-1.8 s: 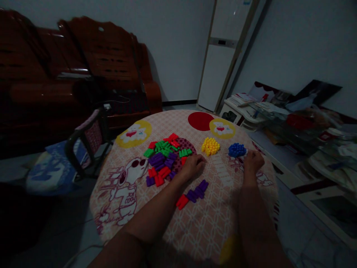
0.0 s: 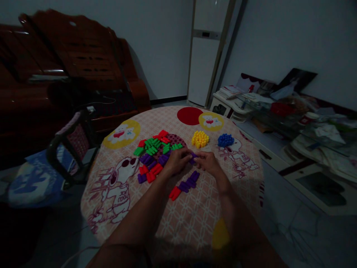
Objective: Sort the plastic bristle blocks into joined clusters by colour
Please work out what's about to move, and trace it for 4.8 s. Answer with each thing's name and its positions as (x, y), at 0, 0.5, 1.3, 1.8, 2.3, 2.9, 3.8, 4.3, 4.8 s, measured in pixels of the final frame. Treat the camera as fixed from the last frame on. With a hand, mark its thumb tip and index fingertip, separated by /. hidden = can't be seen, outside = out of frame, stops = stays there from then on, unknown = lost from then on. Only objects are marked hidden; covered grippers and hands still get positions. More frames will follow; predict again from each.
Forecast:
purple bristle block: (192, 157) (231, 149) (230, 153) stops
purple bristle block: hidden hidden hidden (169, 148) (191, 155) (239, 154) (236, 154) stops
purple bristle block: hidden hidden hidden hidden hidden hidden hidden (152, 158) (173, 156)
left hand: (191, 156)/(193, 156) (189, 161)/(192, 161) (149, 160)/(148, 156) (168, 149)/(168, 143) (191, 152)/(189, 155) (190, 154)/(189, 153) (175, 145)/(174, 145) (154, 152)/(153, 154) (177, 158)/(176, 153)
right hand: (195, 159)/(193, 158) (233, 149)/(234, 150) (232, 149)/(233, 153) (233, 146)/(229, 147) (193, 157)/(189, 153) (239, 155)/(240, 157) (231, 157)/(234, 153) unknown

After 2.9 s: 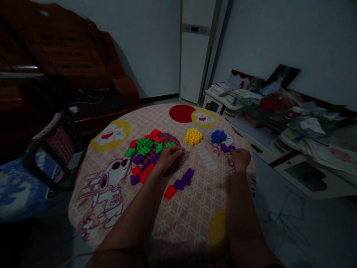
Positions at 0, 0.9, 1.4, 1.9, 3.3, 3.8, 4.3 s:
purple bristle block: hidden hidden (145, 158) (166, 154) (218, 150) hidden hidden
left hand: (184, 152)/(183, 151) (167, 144)/(167, 143) (147, 152)/(146, 154) (171, 157)/(169, 152) (183, 151)/(184, 148) (178, 149)/(179, 147) (138, 162)/(138, 159)
right hand: (232, 150)/(233, 152) (224, 153)/(227, 149) unknown

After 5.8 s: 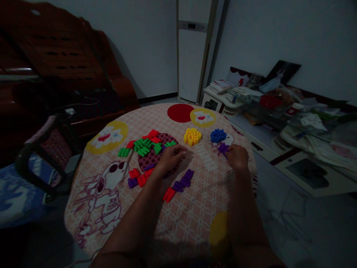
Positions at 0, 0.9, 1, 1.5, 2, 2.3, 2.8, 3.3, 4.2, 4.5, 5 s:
purple bristle block: hidden (162, 150) (166, 157) (177, 151) (195, 156) (234, 147) (229, 153) hidden hidden hidden hidden
purple bristle block: (189, 174) (189, 174) (189, 174) (189, 174) (189, 174) (189, 174) (189, 174) (190, 173) (207, 153) (220, 147) hidden
left hand: (187, 153)/(187, 151) (158, 147)/(159, 147) (166, 155)/(165, 154) (178, 155)/(178, 154) (190, 156)/(191, 151) (188, 154)/(188, 151) (186, 154)/(187, 152) (189, 176)/(189, 172) (188, 159)/(191, 151) (189, 159)/(191, 152) (183, 186)/(187, 179)
right hand: (228, 153)/(227, 152) (205, 148)/(206, 153) (203, 150)/(203, 154) (193, 154)/(192, 153) (199, 154)/(199, 152) (235, 145)/(237, 147) (234, 149)/(233, 152) unknown

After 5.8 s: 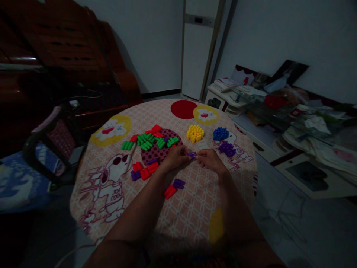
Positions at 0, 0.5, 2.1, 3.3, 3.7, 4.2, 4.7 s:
purple bristle block: (192, 156) (221, 148) hidden hidden hidden hidden hidden
purple bristle block: (179, 184) (179, 184) (198, 156) hidden hidden hidden hidden
purple bristle block: (152, 162) (152, 162) (152, 162) hidden (177, 151) (210, 147) (214, 147)
left hand: (190, 159)/(189, 157) (183, 179)/(185, 173) (194, 158)/(192, 157) (156, 159)/(156, 157) (178, 152)/(178, 149) (210, 145)/(212, 143) unknown
right hand: (197, 157)/(197, 160) (222, 148)/(222, 150) (202, 154)/(203, 154) (214, 148)/(212, 151) (195, 154)/(195, 155) (241, 146)/(238, 147) (245, 150)/(240, 149)

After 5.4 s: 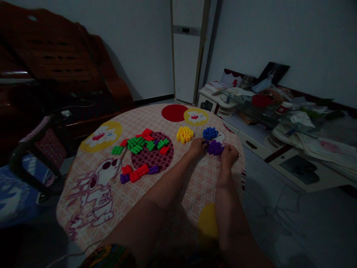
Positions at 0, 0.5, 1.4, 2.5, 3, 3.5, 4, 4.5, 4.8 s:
purple bristle block: (153, 170) (153, 170) (171, 159) (209, 148) hidden hidden hidden hidden hidden
purple bristle block: (125, 178) (125, 178) (125, 178) (125, 178) (125, 178) (126, 177) (159, 164) (181, 160) (182, 150)
red bristle block: (127, 170) (127, 170) (127, 170) (127, 170) (127, 170) (127, 170) (162, 156) (186, 158) (182, 158)
left hand: (206, 145)/(209, 145) (202, 146)/(206, 142) (170, 163)/(172, 159) (196, 148)/(197, 143) (127, 164)/(126, 163) (130, 176)/(127, 171) (162, 156)/(159, 151) (185, 152)/(183, 149) (184, 145)/(185, 144)

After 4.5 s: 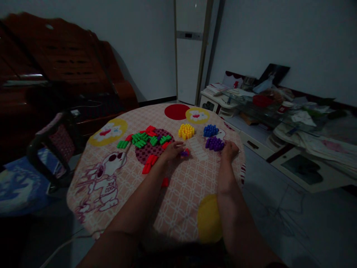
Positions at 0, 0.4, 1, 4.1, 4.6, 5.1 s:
purple bristle block: (183, 153) (184, 143) (216, 151) stops
left hand: (187, 147)/(185, 144) (185, 139)/(187, 139) (214, 156)/(216, 156) (200, 149)/(204, 147) (213, 148)/(217, 149) (199, 152)/(204, 148)

